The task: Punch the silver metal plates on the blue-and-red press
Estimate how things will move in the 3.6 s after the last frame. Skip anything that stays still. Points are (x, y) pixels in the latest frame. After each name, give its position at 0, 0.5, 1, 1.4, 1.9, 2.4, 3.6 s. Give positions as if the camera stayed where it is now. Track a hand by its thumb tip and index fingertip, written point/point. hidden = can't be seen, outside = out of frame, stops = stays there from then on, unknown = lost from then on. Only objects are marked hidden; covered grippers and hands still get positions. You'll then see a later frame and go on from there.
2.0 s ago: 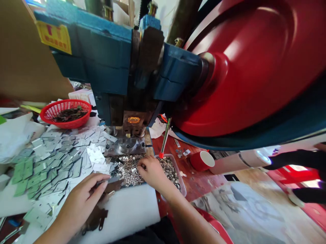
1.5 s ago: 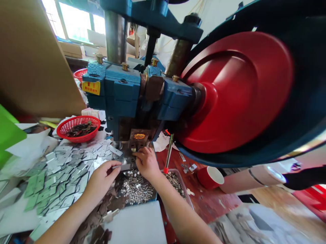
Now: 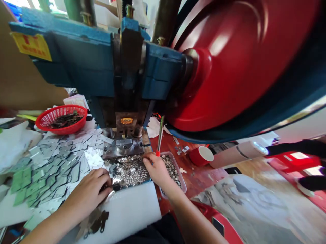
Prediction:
silver metal plate: hidden (113, 174) (113, 167) (113, 166) (113, 166) (118, 147) (123, 140)
left hand: (113, 186)/(110, 187) (109, 178)/(110, 180) (108, 170)/(112, 166) (109, 169)/(112, 165) (108, 169)/(110, 165) (115, 148)/(116, 146) (120, 139)/(122, 137)
right hand: (145, 158)/(141, 158) (137, 153)/(135, 152) (137, 153)/(135, 151) (136, 154)/(134, 151) (137, 153)/(136, 153) (126, 140)/(126, 140) (125, 147)/(123, 141)

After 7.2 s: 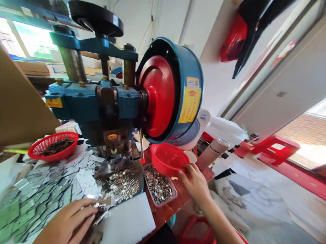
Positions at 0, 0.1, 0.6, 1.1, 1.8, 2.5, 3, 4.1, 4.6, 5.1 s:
empty red plastic basket: (170, 159) (160, 149) (149, 150) (148, 149) (149, 150) stops
silver metal plate: hidden hidden hidden hidden (93, 157) (32, 188) outside hidden hidden hidden
silver metal plate: hidden hidden hidden hidden hidden hidden hidden (96, 209) (102, 203) (108, 198)
left hand: (87, 220)/(95, 208) (88, 213)/(95, 203) (81, 215)/(87, 205) (86, 201)/(91, 197) (93, 161)/(95, 160) (22, 190)/(26, 187) outside (64, 217)/(69, 198) (15, 187)/(17, 190) (26, 184)/(21, 185)
right hand: (178, 169)/(180, 169) (163, 157)/(164, 156) (155, 157)/(156, 159) (134, 155)/(132, 153) unknown

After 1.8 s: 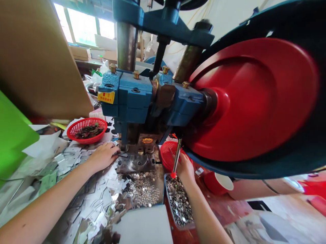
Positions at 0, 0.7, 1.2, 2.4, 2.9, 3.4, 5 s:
silver metal plate: (118, 150) (68, 169) (31, 185) hidden hidden hidden hidden
silver metal plate: hidden hidden hidden (118, 213) (124, 207) (130, 203) hidden
left hand: (118, 155)/(120, 153) (60, 170)/(63, 166) (21, 190)/(17, 182) (91, 214)/(96, 193) (55, 160)/(56, 163) (63, 160)/(59, 158) (85, 180)/(87, 168)

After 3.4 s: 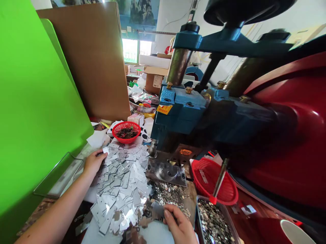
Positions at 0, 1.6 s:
left hand: (107, 152)/(104, 150) (122, 174)/(123, 163)

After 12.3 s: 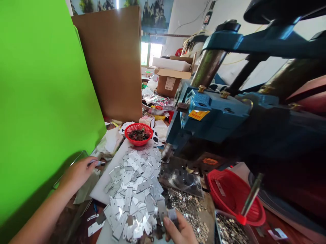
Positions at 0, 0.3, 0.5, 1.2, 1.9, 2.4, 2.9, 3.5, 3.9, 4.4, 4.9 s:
silver metal plate: (172, 215) (173, 216) (179, 216) (194, 220) (205, 230) (209, 241) outside stops
silver metal plate: (99, 163) (117, 176) (146, 188) (173, 203) (182, 223) outside outside stops
silver metal plate: hidden hidden hidden hidden hidden hidden outside (172, 216) (174, 193) (184, 172) (184, 171)
left hand: (97, 161)/(97, 161) (116, 179)/(114, 170) (140, 191)/(139, 180) (161, 204)/(160, 210) (160, 236)/(173, 197) outside (181, 239)/(181, 235) (167, 211)/(163, 205) (170, 189)/(167, 186) (183, 171)/(181, 169) (182, 169)/(182, 164)
right hand: (164, 215)/(164, 224) (164, 215)/(165, 226) (167, 215)/(167, 223) (180, 216)/(179, 224) (202, 219)/(187, 221) (206, 240)/(200, 241) (204, 236)/(197, 242) (205, 212)/(198, 210) (186, 174)/(185, 173) (189, 173)/(188, 172) (193, 174)/(191, 169)

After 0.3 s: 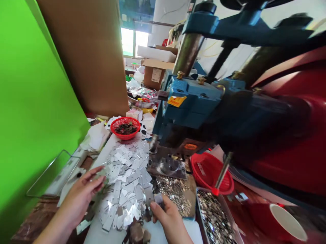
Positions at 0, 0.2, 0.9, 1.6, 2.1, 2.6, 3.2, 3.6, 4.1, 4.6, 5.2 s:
silver metal plate: (158, 199) (163, 199) (177, 199) (185, 205) (190, 214) (187, 233) stops
silver metal plate: (102, 171) (132, 179) (157, 188) (165, 204) outside (175, 228) stops
silver metal plate: hidden hidden hidden hidden hidden (173, 222) (159, 199) (161, 179) (170, 159) (170, 159) hidden
left hand: (102, 175)/(100, 167) (128, 182)/(127, 172) (149, 190)/(148, 196) (148, 219)/(160, 183) (156, 232)/(167, 229) (167, 217)/(167, 214) (155, 196)/(152, 192) (157, 176)/(155, 174) (169, 158)/(168, 157) (168, 157)/(168, 153) (144, 172)/(145, 169)
right hand: (151, 200)/(153, 209) (153, 199)/(154, 207) (165, 198)/(165, 205) (185, 197)/(172, 201) (188, 213)/(184, 215) (186, 211)/(181, 216) (188, 190)/(183, 191) (172, 160)/(171, 160) (174, 159)/(173, 159) (178, 160)/(176, 156) (173, 171)/(171, 169)

